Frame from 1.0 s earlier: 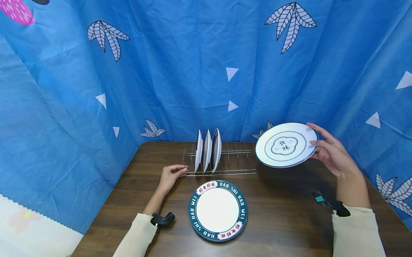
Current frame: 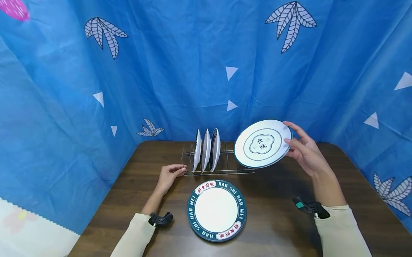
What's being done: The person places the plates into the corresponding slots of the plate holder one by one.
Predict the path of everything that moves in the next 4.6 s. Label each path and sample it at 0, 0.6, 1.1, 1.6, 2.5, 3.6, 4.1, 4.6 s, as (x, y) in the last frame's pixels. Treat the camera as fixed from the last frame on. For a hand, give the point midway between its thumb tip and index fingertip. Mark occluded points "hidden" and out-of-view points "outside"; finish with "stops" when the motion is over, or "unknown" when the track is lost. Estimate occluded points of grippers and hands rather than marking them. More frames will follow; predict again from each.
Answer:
white plate with black characters: (263, 144) (252, 143) (243, 141) (231, 142) (224, 146) stops
right hand: (286, 130) (272, 130) (255, 127) (237, 126) (222, 128) (232, 145) (236, 172) (234, 185)

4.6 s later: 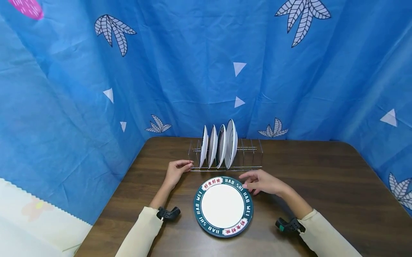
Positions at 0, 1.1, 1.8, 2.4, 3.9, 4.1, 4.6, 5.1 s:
large plate with teal lettered rim: (223, 206) (230, 205) (236, 204) (246, 200) (271, 177) (274, 172) (279, 161) (279, 147)
right hand: (242, 183) (243, 186) (247, 187) (254, 176) (288, 152) (293, 149) (303, 142) (306, 132)

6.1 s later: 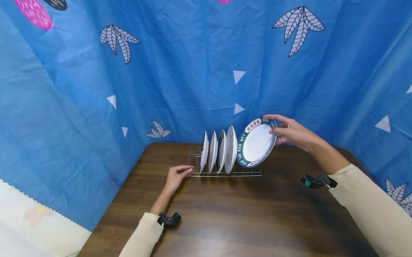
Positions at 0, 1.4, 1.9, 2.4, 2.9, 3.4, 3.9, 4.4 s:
large plate with teal lettered rim: (257, 142) (242, 144) (240, 146) stops
right hand: (268, 123) (242, 123) (239, 125) (238, 127) (238, 128) (242, 129) (256, 133) (264, 144)

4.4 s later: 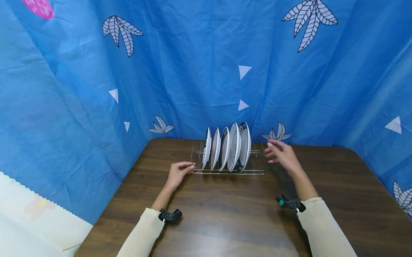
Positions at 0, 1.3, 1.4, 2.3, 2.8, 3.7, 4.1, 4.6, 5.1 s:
white plate with black characters: (234, 146) (238, 148) (239, 148) (241, 149) (241, 149) (243, 143) (242, 138) (240, 136) (238, 135)
large plate with teal lettered rim: (245, 146) (249, 145) (250, 145) (253, 147) (253, 147) (253, 140) (248, 132) (243, 128) (240, 127)
metal wire plate rack: (228, 160) (231, 162) (232, 164) (233, 165) (233, 165) (232, 168) (232, 170) stops
left hand: (193, 166) (198, 176) (199, 178) (189, 159) (195, 158) (196, 171) (200, 179) (206, 185) (208, 186)
right hand: (269, 142) (268, 151) (268, 150) (274, 144) (259, 152) (262, 145) (262, 143) (260, 140) (262, 136)

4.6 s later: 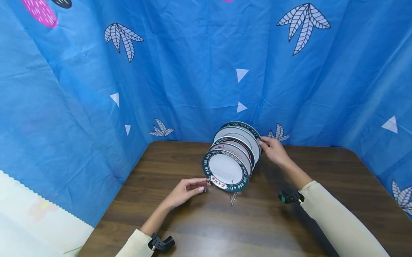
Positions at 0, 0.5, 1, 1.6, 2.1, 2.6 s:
left hand: (205, 186) (207, 187) (195, 158) (206, 150) (208, 152) (208, 155)
right hand: (258, 141) (260, 137) (268, 141) (258, 153) stops

